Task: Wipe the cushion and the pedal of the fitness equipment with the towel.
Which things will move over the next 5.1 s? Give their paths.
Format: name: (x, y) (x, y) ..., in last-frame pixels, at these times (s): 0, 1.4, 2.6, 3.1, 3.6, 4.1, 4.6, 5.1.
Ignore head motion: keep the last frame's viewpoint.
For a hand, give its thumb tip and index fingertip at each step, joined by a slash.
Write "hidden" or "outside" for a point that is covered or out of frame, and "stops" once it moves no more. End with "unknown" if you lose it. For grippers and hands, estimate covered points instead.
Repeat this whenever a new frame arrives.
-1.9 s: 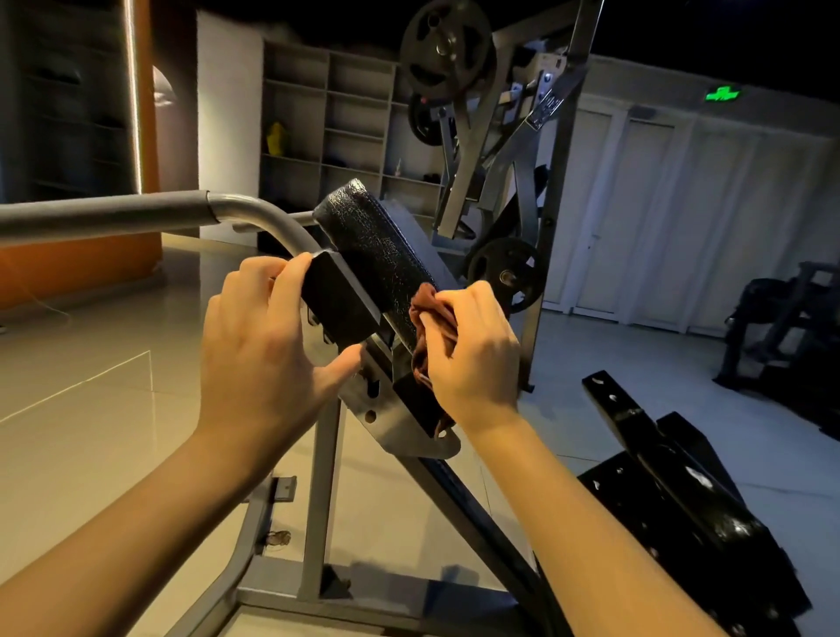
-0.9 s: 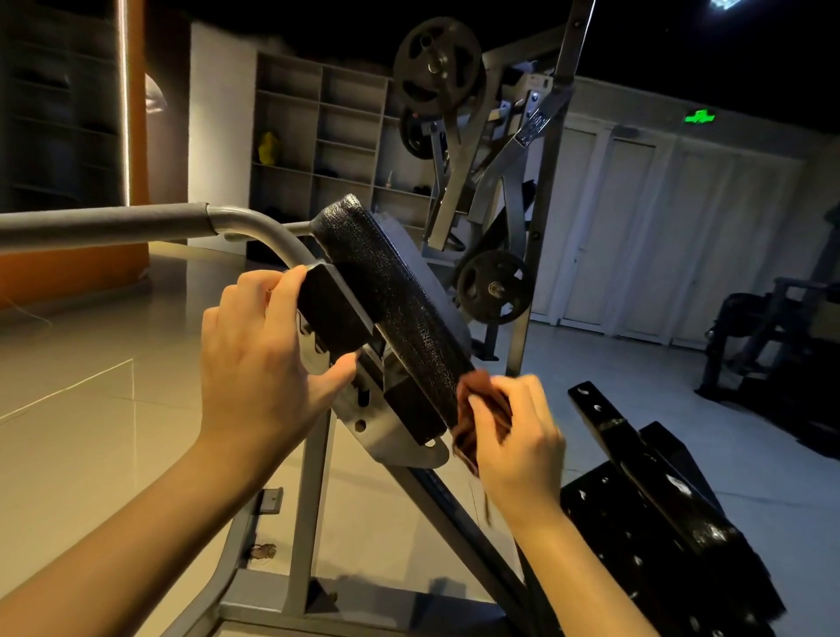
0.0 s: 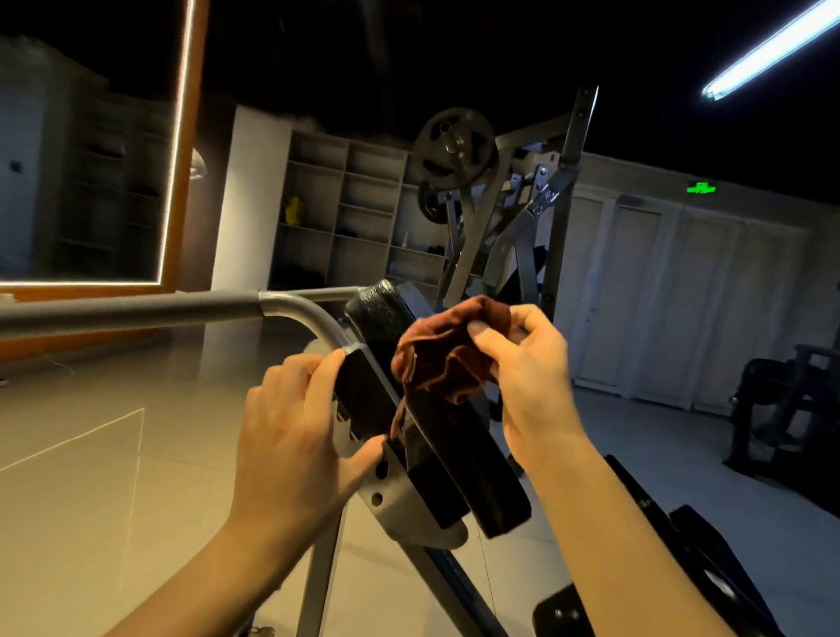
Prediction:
reddish-brown towel: (444, 352) (394, 355) (429, 400) (399, 359) (427, 403) (428, 432) (509, 524) (503, 519)
left hand: (386, 440)/(345, 363) (390, 435)/(343, 363) (388, 429)/(341, 363) (383, 435)/(338, 363) (386, 431)/(340, 361) (385, 431)/(337, 361) (525, 588)/(496, 517) (503, 522)/(503, 485)
right hand: (475, 328)/(480, 316) (409, 374)/(396, 363) (435, 385)/(439, 376) (405, 334)/(412, 326) (432, 363)/(440, 363) (432, 428)/(432, 406) (495, 467)/(494, 482) (520, 488)/(498, 480)

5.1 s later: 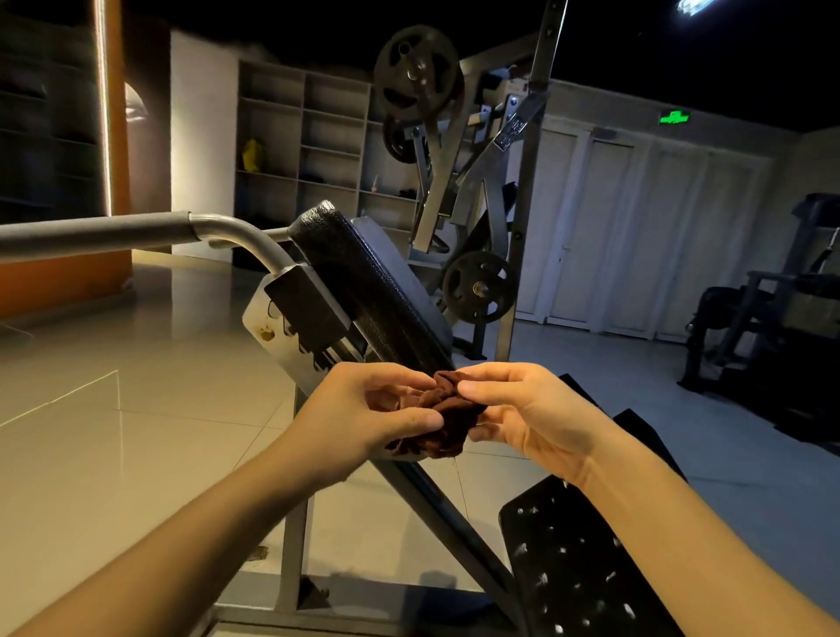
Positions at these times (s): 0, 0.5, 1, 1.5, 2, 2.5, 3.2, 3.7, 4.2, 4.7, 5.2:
reddish-brown towel: (444, 412) (447, 404) (434, 304) (390, 374) (489, 500) (594, 575) (604, 553) (571, 586) (593, 614) (597, 599) (613, 590)
left hand: (440, 411)/(443, 384) (400, 315)/(408, 306) (335, 340)/(316, 300) (318, 360)/(312, 328) (447, 445)/(450, 415) (600, 534)/(585, 534) (641, 584)/(610, 553) (532, 535)/(535, 551) (573, 539)/(565, 550) (623, 582)/(620, 572) (574, 547)/(599, 552)
right hand: (460, 387)/(443, 383) (465, 364)/(454, 377) (415, 254)/(429, 256) (372, 332)/(376, 325) (485, 453)/(484, 445) (618, 545)/(612, 514) (601, 524)/(600, 514) (618, 584)/(595, 587) (634, 584)/(654, 611) (629, 558)/(601, 566) (617, 618)/(608, 594)

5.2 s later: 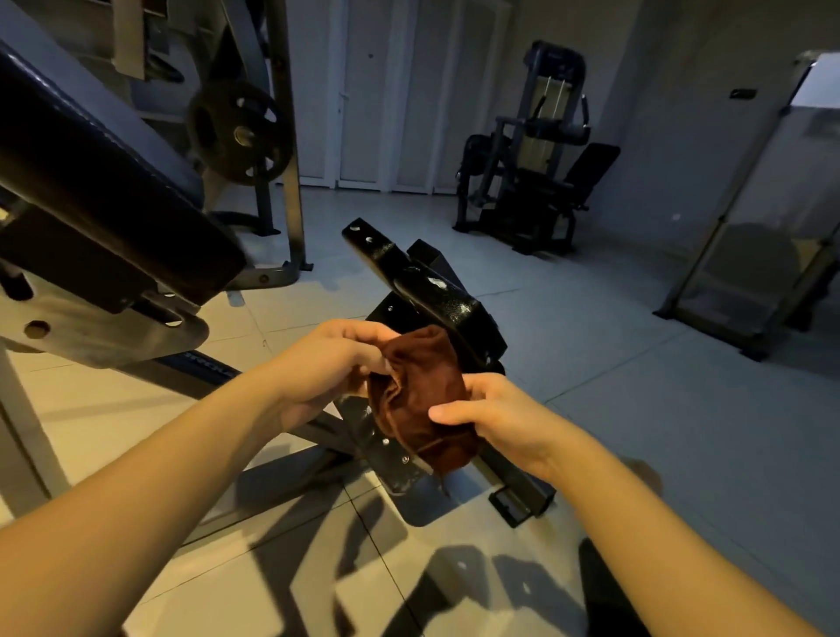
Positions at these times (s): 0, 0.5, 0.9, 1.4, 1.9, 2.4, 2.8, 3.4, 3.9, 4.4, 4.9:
reddish-brown towel: (423, 394) (432, 383) (441, 343) (430, 319) (395, 262) (410, 262) (410, 267) (439, 291) (450, 297) (439, 291) (437, 275)
left hand: (384, 371)/(407, 367) (382, 380)/(410, 365) (442, 355)/(437, 348) (449, 333)/(430, 301) (393, 262)/(398, 247) (417, 264)/(412, 253) (424, 266)/(423, 255) (441, 289)/(445, 274) (452, 296)/(456, 283) (443, 289)/(443, 275) (443, 273)/(442, 260)
right hand: (429, 415)/(419, 399) (466, 370)/(457, 367) (450, 321)/(436, 338) (435, 312)/(433, 313) (485, 309)/(489, 299) (468, 326)/(477, 299) (461, 328)/(474, 301) stops

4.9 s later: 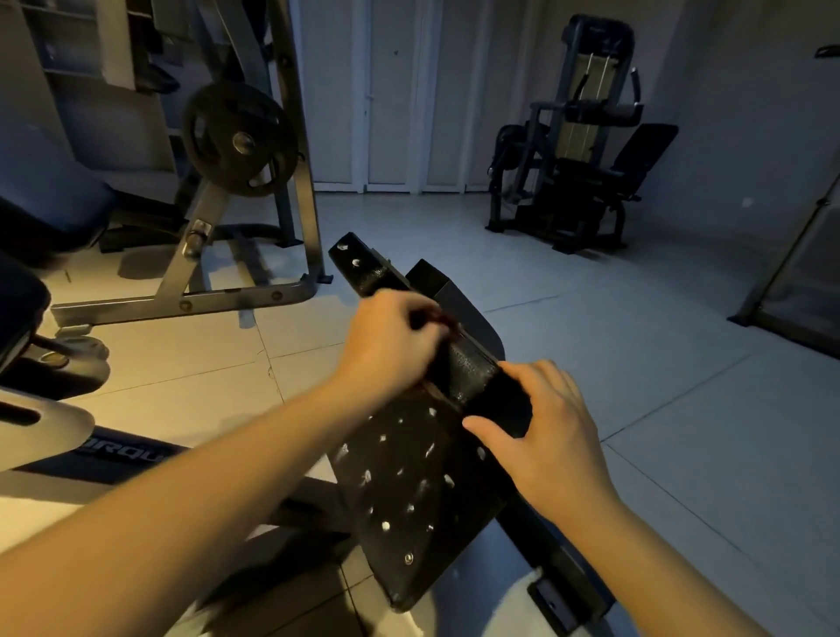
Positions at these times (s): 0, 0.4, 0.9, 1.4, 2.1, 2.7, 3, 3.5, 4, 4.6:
reddish-brown towel: (434, 320) (464, 371) (433, 348) (423, 336) (448, 370) (437, 347) (445, 344) (440, 348) (454, 360) (451, 380)
left hand: (443, 319)/(442, 298) (465, 373)/(472, 348) (434, 350)/(438, 324) (427, 335)/(430, 313) (450, 367)/(457, 344) (438, 345)/(442, 325) (455, 341)/(459, 321) (447, 348)/(454, 325) (457, 356)/(468, 331) (460, 386)/(467, 362)

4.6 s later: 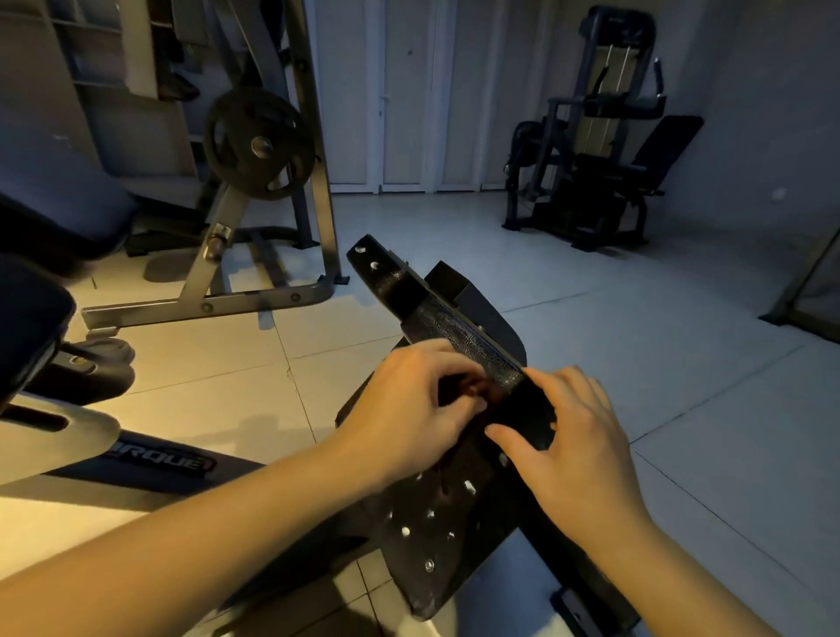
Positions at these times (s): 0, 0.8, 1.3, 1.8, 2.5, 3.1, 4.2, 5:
reddish-brown towel: (475, 389) (429, 323) (426, 322) (422, 318) (416, 330) (438, 337) (477, 383) (430, 289)
left hand: (485, 394)/(491, 370) (436, 323)/(438, 305) (439, 317)/(442, 299) (433, 316)/(434, 300) (423, 329)/(425, 311) (446, 340)/(450, 322) (484, 381)/(492, 365) (429, 296)/(432, 278)

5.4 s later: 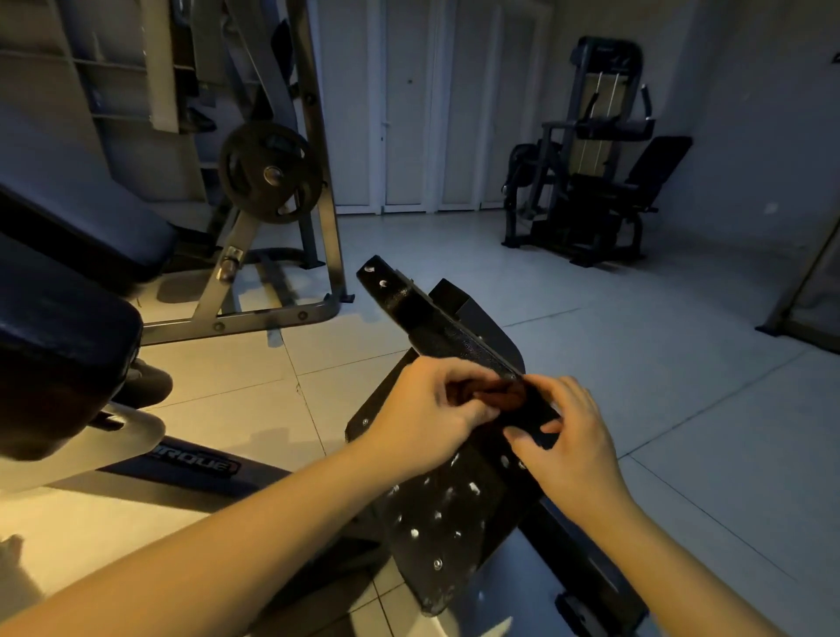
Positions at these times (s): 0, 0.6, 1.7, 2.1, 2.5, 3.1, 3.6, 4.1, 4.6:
reddish-brown towel: (492, 394) (528, 377) (518, 540) (490, 482) (464, 439) (440, 416) (439, 412) (427, 395) (401, 374)
left hand: (492, 403)/(508, 381) (529, 392)/(537, 365) (466, 431)/(468, 427) (472, 482)/(456, 482) (437, 418)/(431, 417) (406, 353)/(416, 324) (399, 351)/(416, 325) (391, 350)/(409, 329) (397, 334)/(412, 328)
right hand: (505, 427)/(517, 381) (573, 433)/(560, 402) (532, 513)/(532, 503) (509, 457)/(511, 463) (485, 442)/(491, 445) (457, 422)/(462, 423) (451, 412)/(461, 415) (438, 399)/(442, 402) (413, 373)/(422, 373)

